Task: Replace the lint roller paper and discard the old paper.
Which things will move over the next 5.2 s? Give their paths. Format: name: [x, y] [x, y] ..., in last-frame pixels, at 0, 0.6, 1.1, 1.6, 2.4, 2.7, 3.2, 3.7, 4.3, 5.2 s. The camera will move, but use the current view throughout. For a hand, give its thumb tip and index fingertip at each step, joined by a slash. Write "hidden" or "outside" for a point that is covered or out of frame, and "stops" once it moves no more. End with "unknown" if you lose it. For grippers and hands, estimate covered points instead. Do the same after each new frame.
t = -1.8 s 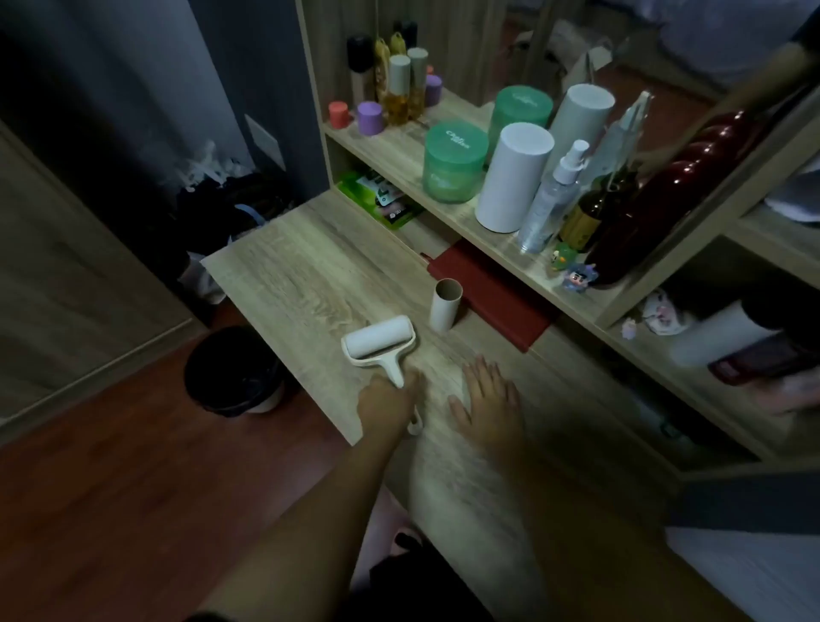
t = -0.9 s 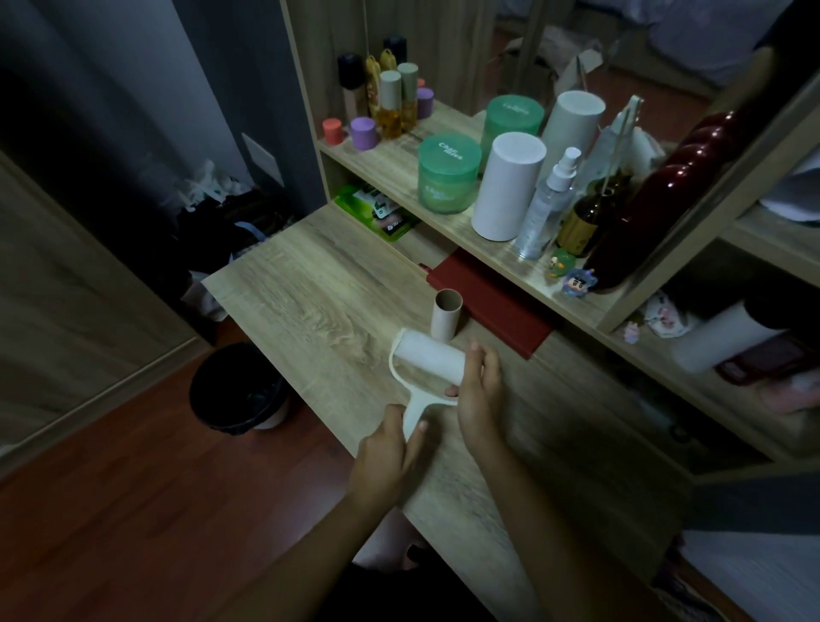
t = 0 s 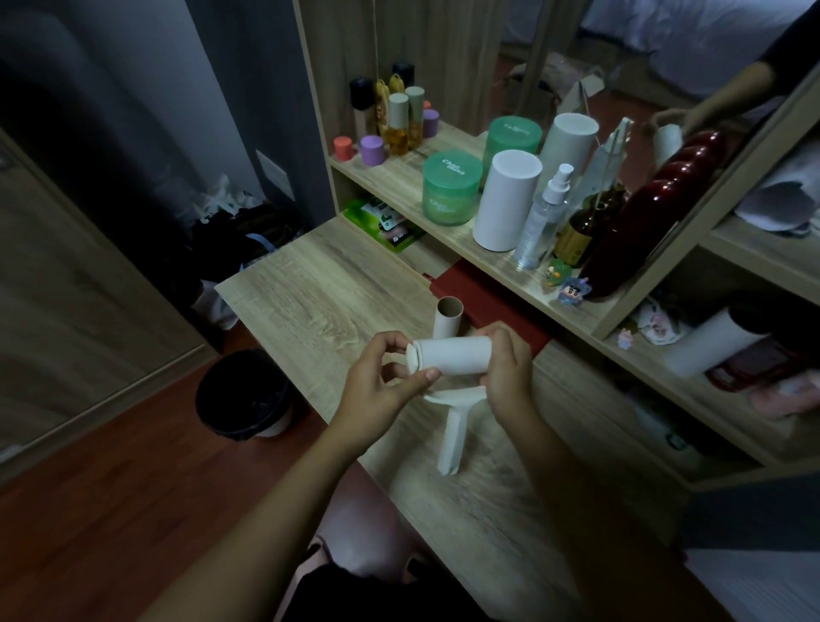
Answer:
white lint roller handle: [457, 408] [476, 399] [473, 396] [465, 421] [461, 434] [479, 434] [499, 452] stops
white lint paper roll: [452, 355] [463, 347] [467, 341] [466, 368] [442, 382] [445, 385] [423, 386] [429, 382] [422, 379] [436, 373]
round white end cap: [413, 357] [422, 351] [427, 347] hidden hidden hidden hidden hidden hidden hidden
left hand: [436, 373]/[415, 350] [444, 367]/[418, 348] [449, 349]/[439, 312] [447, 362]/[436, 338] [419, 384]/[406, 371] [422, 384]/[416, 374] [399, 391]/[395, 384] [406, 383]/[399, 374] [397, 382]/[384, 371] [409, 376]/[398, 364]
right hand: [488, 334]/[472, 342] [503, 320]/[484, 330] [502, 323]/[487, 327] [495, 356]/[489, 363] [478, 380]/[471, 361] [485, 377]/[475, 363] [494, 394]/[485, 387] [496, 389]/[501, 385] [466, 366]/[466, 354] [478, 341]/[460, 351]

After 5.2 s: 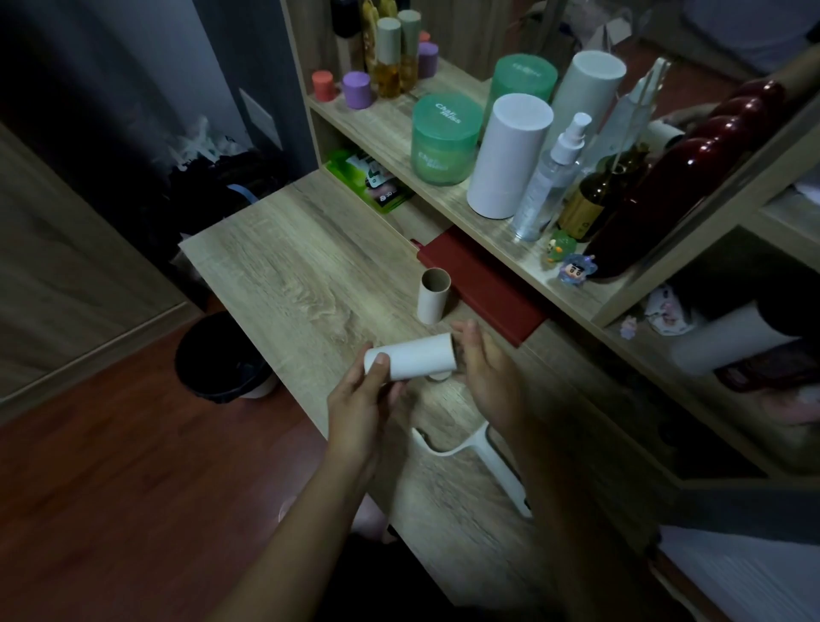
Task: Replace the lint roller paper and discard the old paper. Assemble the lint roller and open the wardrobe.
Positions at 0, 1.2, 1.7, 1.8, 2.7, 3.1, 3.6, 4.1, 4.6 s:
white lint paper roll: [411, 358] [474, 328] [313, 294] [259, 289] [244, 365] [246, 364] [246, 372] stops
left hand: [383, 358]/[373, 343] [413, 409]/[402, 367] [198, 297]/[197, 285] [138, 291]/[137, 281] [177, 351]/[160, 349] [179, 365]/[174, 364] [89, 292]/[88, 292] [77, 220]/[87, 222] [319, 295]/[315, 279]
right hand: [462, 323]/[442, 332] [472, 336]/[493, 336] [253, 296]/[271, 289] [191, 289]/[210, 283] [207, 356]/[221, 350] [207, 361]/[229, 346] [126, 297]/[152, 285] [145, 228]/[170, 206] [395, 281]/[399, 254]

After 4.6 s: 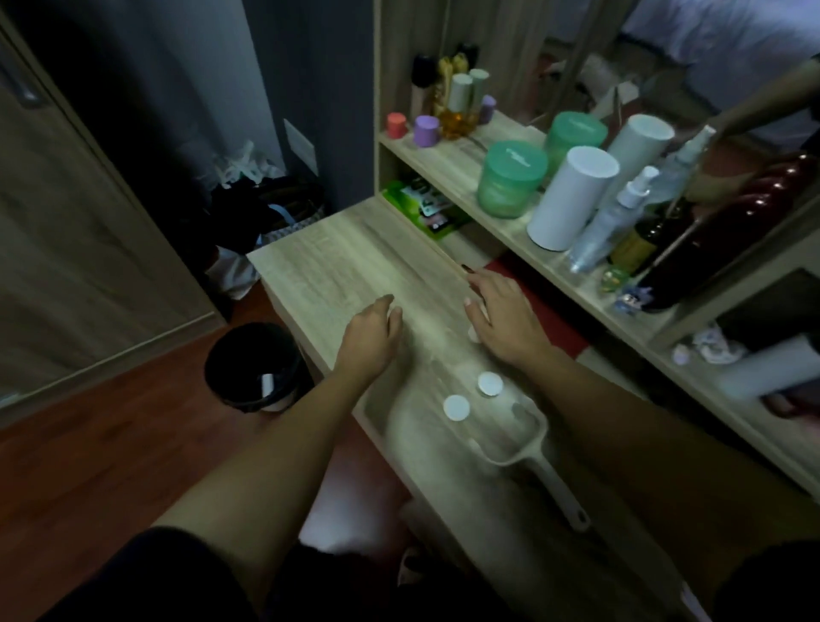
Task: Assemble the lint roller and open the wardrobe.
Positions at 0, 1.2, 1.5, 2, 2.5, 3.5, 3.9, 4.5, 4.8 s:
white lint paper roll: [475, 327] [492, 307] [485, 310] [482, 307] [481, 299] [455, 305] [458, 313] [454, 306] [463, 325]
round white end cap: [489, 383] [489, 383] [489, 383] [489, 383] [489, 383] [510, 303] [511, 310] [498, 298] [499, 313]
round white end cap: [456, 408] [452, 324] [457, 317] [458, 316] [455, 304] [408, 306] [412, 314] hidden hidden
left hand: [398, 308]/[390, 293] [462, 329]/[445, 312] [468, 324]/[450, 303] [469, 322]/[451, 300] [468, 310]/[445, 281] [412, 308]/[413, 293] [418, 316]/[419, 302] [429, 304]/[417, 307] [439, 325]/[436, 331]
right hand: [468, 299]/[469, 276] [508, 286]/[507, 284] [497, 292]/[495, 288] [490, 289]/[490, 285] [502, 296]/[498, 285] [500, 319]/[505, 280] [498, 322]/[500, 286] [496, 317]/[511, 277] [518, 365]/[535, 351]

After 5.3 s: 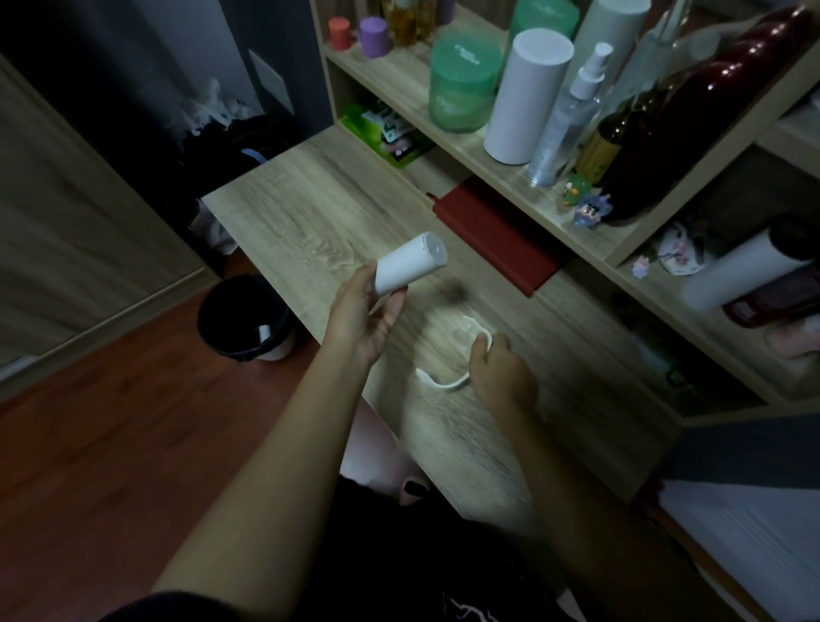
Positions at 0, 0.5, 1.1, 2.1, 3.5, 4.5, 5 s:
white lint roller handle: [469, 373] [448, 260] [430, 271] [407, 275] [388, 282] [264, 222] outside
white lint paper roll: [409, 263] [370, 251] [387, 275] [357, 263] [374, 235] [260, 186] outside
round white end cap: [436, 249] [391, 270] [401, 310] [379, 309] hidden [220, 213] outside
left hand: [377, 263]/[378, 272] [345, 230]/[348, 224] [374, 254]/[373, 243] [389, 269]/[347, 228] [370, 259]/[368, 194] [170, 177]/[172, 154] outside
right hand: [483, 332]/[492, 346] [441, 206]/[444, 228] [416, 220]/[418, 237] [400, 215]/[403, 239] [400, 272]/[385, 270] [279, 230]/[290, 235] outside

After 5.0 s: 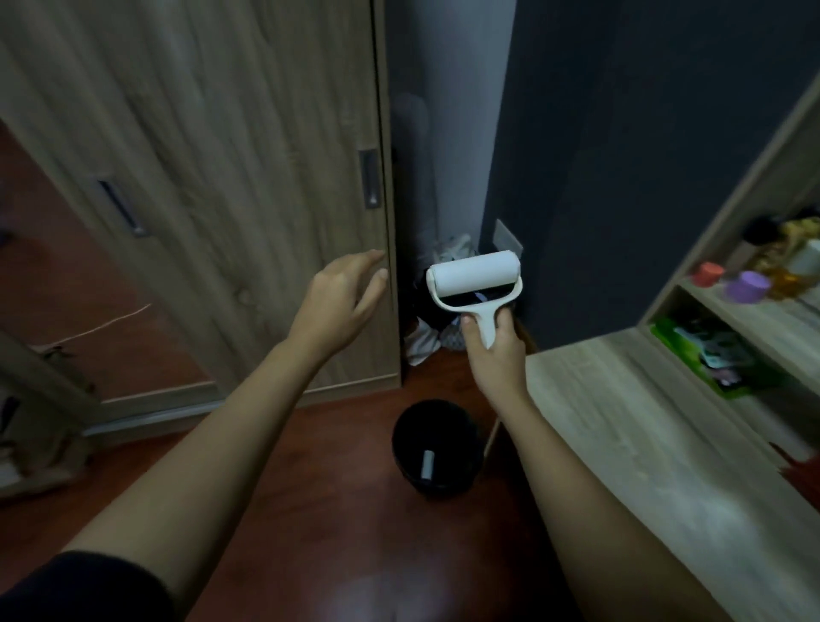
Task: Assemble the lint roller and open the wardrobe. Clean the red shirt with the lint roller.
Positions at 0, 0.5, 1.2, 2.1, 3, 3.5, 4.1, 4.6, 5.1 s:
white lint roller handle: [484, 313] [435, 217] [427, 165] [262, 163] [210, 150] [256, 104] outside [129, 75] [159, 72]
white lint paper roll: [474, 273] [428, 187] [422, 141] [255, 135] [200, 120] [248, 73] outside [96, 52] [128, 49]
round white end cap: [432, 281] [397, 194] [397, 146] [228, 141] [176, 129] [224, 79] outside [71, 59] [107, 55]
wooden sliding wardrobe door: [263, 192] [263, 192] [281, 128] [69, 133] outside stops
red polo shirt: hidden hidden hidden [224, 99] [224, 99] [217, 87] [153, 88] [164, 70] [149, 56]
left hand: [377, 270]/[375, 252] [361, 224]/[357, 222] [359, 202]/[355, 202] [200, 214]/[201, 215] [147, 183]/[142, 188] [205, 108]/[201, 118] [8, 32]/[13, 52] [5, 37]/[15, 59] [2, 33]/[12, 60]
right hand: [464, 313]/[473, 311] [421, 217]/[428, 222] [416, 166]/[420, 174] [250, 164]/[257, 171] [200, 152]/[206, 154] [244, 105]/[256, 108] [157, 6]/[162, 5] [130, 71]/[132, 71] [160, 79]/[162, 79]

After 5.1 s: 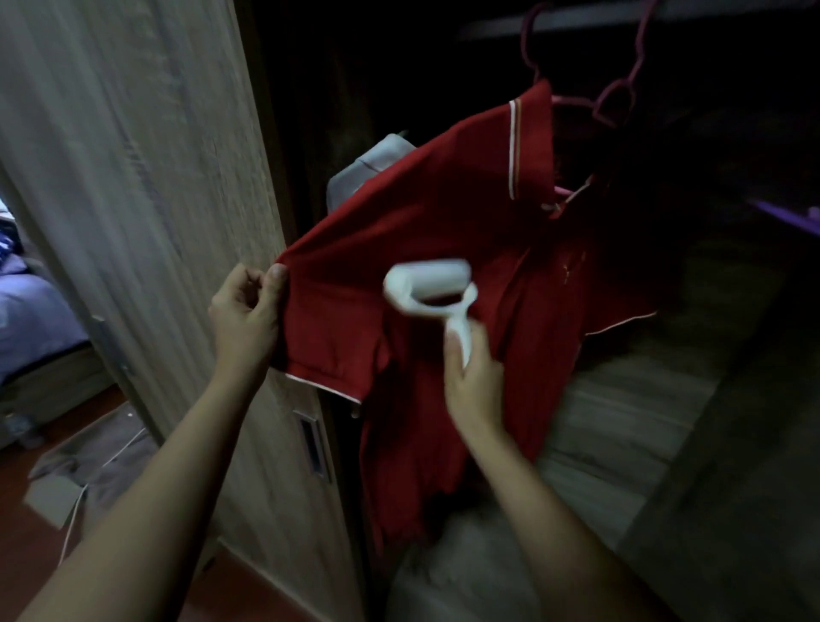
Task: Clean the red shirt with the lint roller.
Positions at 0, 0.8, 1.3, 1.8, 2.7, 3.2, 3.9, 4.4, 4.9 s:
white lint roller handle: [457, 318] [453, 399] [440, 402] [586, 276] [511, 372] [499, 308] [437, 467] [449, 253] [436, 261]
white lint paper roll: [430, 280] [443, 378] [426, 373] [571, 242] [494, 341] [472, 275] [420, 450] [416, 207] [403, 221]
round white end cap: [398, 285] hidden hidden hidden hidden [454, 276] [417, 244] [378, 211] [367, 224]
red polo shirt: [455, 289] [462, 286] [458, 280] [451, 282] [440, 292] [436, 299] [455, 289] [438, 285] [437, 293]
right hand: [453, 334]/[456, 324] [452, 426]/[458, 421] [438, 437]/[443, 427] [579, 298]/[566, 307] [505, 397]/[500, 414] [499, 333]/[497, 344] [437, 473]/[447, 477] [442, 286]/[446, 296] [434, 289]/[445, 299]

